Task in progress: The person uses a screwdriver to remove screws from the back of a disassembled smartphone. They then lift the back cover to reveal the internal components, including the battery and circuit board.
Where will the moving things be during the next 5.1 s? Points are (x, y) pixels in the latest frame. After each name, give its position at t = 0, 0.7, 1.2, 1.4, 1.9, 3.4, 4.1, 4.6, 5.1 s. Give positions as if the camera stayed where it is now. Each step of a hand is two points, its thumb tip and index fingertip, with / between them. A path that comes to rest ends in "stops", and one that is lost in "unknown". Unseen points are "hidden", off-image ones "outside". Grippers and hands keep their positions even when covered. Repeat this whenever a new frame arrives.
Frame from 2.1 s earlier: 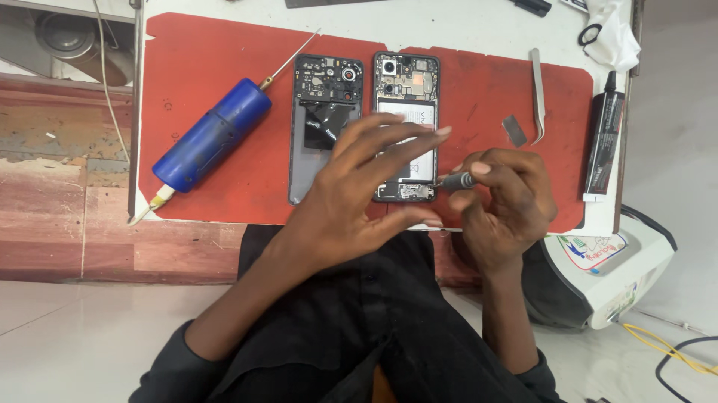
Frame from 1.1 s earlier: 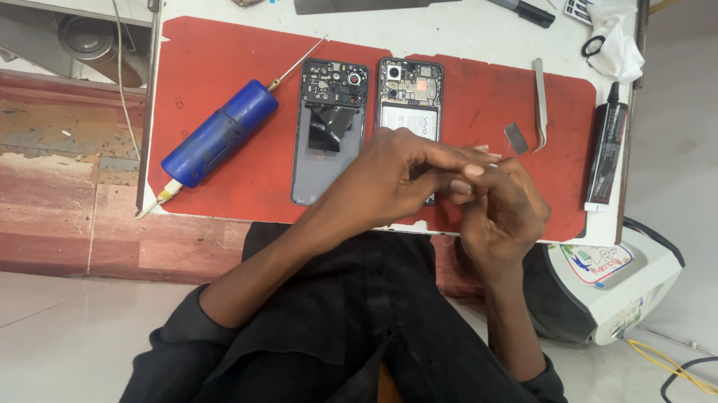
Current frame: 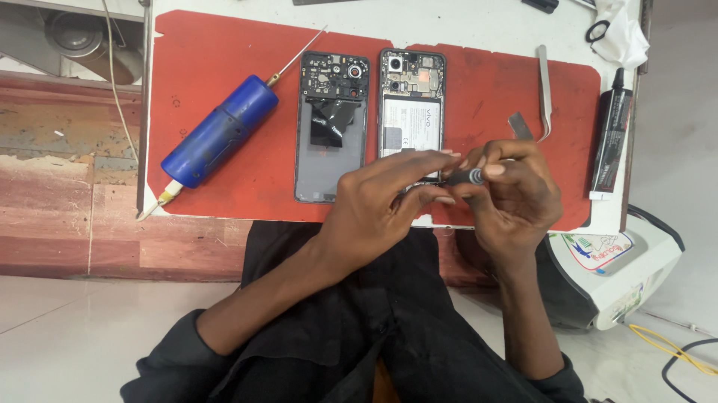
grey precision screwdriver: (469, 176) (473, 182) (477, 169) (472, 169) (470, 173) (492, 170) (503, 160) (500, 166) (486, 171)
left hand: (436, 185)/(450, 154) (419, 196)/(425, 159) (416, 204)/(422, 175) (421, 209)/(422, 174) (425, 210)/(421, 179) (431, 201)/(429, 172) (423, 184)/(430, 167) (422, 182)/(419, 165) (417, 189)/(424, 175)
right hand: (460, 184)/(484, 166) (492, 178)/(498, 165) (472, 173)/(501, 142) (487, 169)/(493, 146) (492, 169)/(492, 143) (476, 170)/(534, 139) (485, 164)/(554, 127) (480, 169)/(551, 130) (476, 170)/(528, 139)

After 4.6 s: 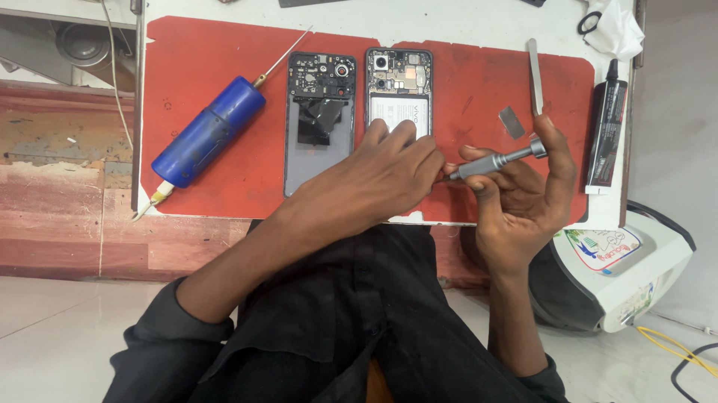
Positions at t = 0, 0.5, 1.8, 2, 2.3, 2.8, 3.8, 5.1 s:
grey precision screwdriver: (494, 162) (480, 167) (467, 185) (466, 186) (480, 173) (478, 173) (456, 186) (448, 194)
left hand: (418, 179)/(415, 162) (412, 186)/(418, 171) (403, 185)/(425, 170) (410, 184)/(425, 169) (423, 193)/(426, 172) (374, 159)/(362, 146) (458, 206)/(489, 166) (414, 202)/(423, 180)
right hand: (474, 166)/(544, 125) (470, 166)/(521, 135) (475, 180)/(494, 164) (489, 175)/(491, 162) (470, 175)/(526, 146) (466, 179)/(520, 139) (453, 189)/(471, 173) (463, 189)/(462, 179)

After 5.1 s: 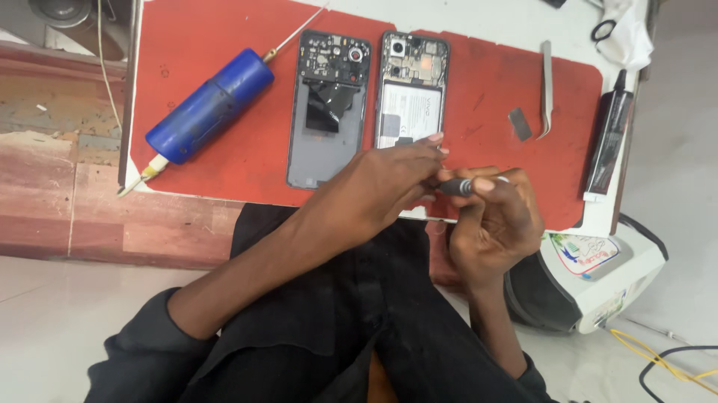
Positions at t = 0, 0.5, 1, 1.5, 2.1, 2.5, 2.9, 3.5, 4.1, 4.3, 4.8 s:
left hand: (426, 194)/(437, 171) (457, 192)/(490, 168) (460, 182)/(482, 175) (448, 184)/(492, 170) (449, 174)/(485, 173) (469, 198)/(483, 165) (463, 195)/(481, 168) (462, 191)/(480, 170) (415, 205)/(419, 168) (418, 201)/(424, 170) (420, 199)/(422, 171)
right hand: (478, 183)/(481, 172) (504, 211)/(481, 171) (508, 227)/(472, 170) (527, 214)/(481, 169) (515, 217)/(466, 172) (523, 224)/(470, 168) (524, 243)/(472, 168) (501, 211)/(477, 165) (467, 179)/(483, 156) (484, 182)/(481, 165) (464, 177)/(477, 160)

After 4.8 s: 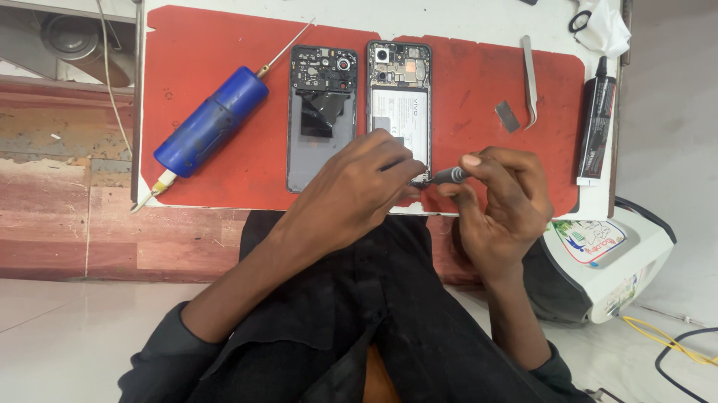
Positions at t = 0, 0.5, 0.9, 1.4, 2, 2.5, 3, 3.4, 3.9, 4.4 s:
grey precision screwdriver: (454, 175) (452, 174) (446, 176) (459, 174) (465, 173) (469, 166) (463, 173) (469, 167) (487, 157) (460, 157)
left hand: (415, 197)/(415, 170) (417, 191)/(423, 178) (418, 191)/(424, 165) (422, 194)/(430, 163) (425, 195)/(432, 162) (424, 194)/(432, 163) (425, 194)/(425, 171) (423, 197)/(427, 170) (408, 176)/(407, 161) (337, 145)/(319, 140)
right hand: (455, 173)/(465, 155) (442, 176)/(462, 158) (463, 179)/(460, 169) (477, 174)/(477, 160) (477, 172)/(486, 154) (465, 172)/(492, 141) (477, 169)/(486, 146) (469, 173)/(498, 136) (467, 166)/(538, 128) (448, 169)/(502, 123)

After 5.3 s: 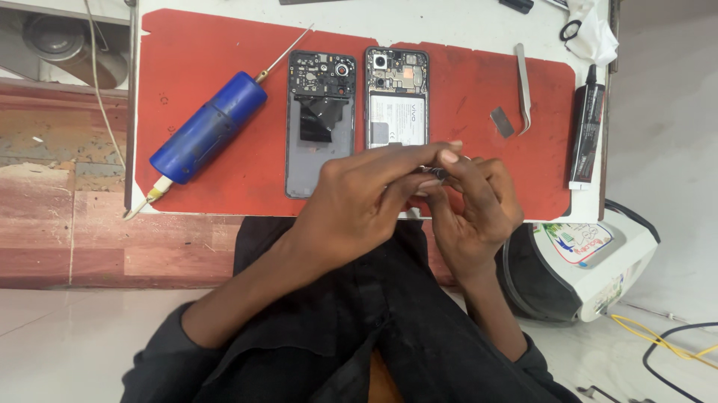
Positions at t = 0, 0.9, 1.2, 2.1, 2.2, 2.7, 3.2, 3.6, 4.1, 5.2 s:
grey precision screwdriver: (438, 175) (447, 179) (437, 178) (433, 170) (435, 169) (433, 169) (423, 178) (416, 173) (420, 172) (434, 182)
left hand: (426, 183)/(444, 147) (440, 187)/(440, 157) (428, 186)/(450, 159) (430, 181)/(444, 147) (433, 178)/(451, 145) (428, 174)/(455, 158) (420, 176)/(449, 157) (424, 187)/(435, 164) (421, 179)/(438, 165) (397, 188)/(435, 167)
right hand: (426, 179)/(449, 154) (456, 180)/(447, 160) (445, 180)/(440, 168) (446, 167)/(439, 161) (446, 165)/(441, 158) (421, 179)/(436, 161) (430, 175)/(425, 173) (431, 169)/(427, 164) (431, 179)/(424, 177) (429, 120)/(386, 53)

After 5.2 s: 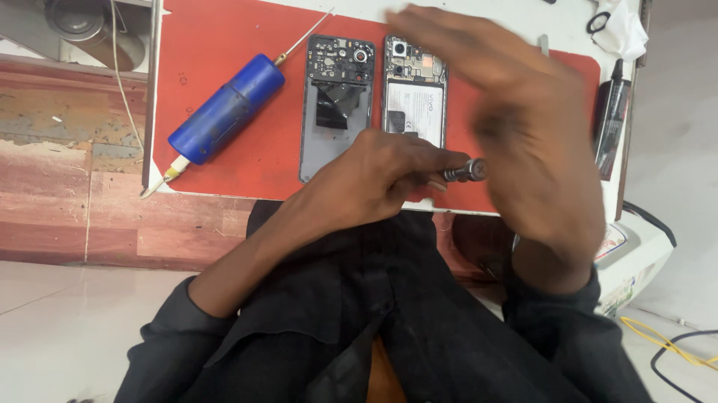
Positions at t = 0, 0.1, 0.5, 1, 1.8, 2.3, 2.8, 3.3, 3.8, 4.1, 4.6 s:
left hand: (416, 178)/(457, 159) (419, 180)/(446, 165) (424, 163)/(433, 154) (414, 159)/(421, 153) (404, 177)/(414, 176) (413, 179)/(418, 171) (432, 174)/(430, 173) (431, 163)/(433, 155) (420, 168)/(413, 154) (418, 168)/(427, 157) (416, 160)/(437, 148)
right hand: (477, 105)/(427, 32) (405, 108)/(377, 41) (374, 84)/(372, 52) (365, 86)/(367, 55) (367, 105)/(355, 65) (362, 118)/(349, 96) (384, 93)/(369, 73) (382, 88)/(364, 56) (370, 110)/(351, 69) (352, 105)/(346, 66) (428, 61)/(379, 24)

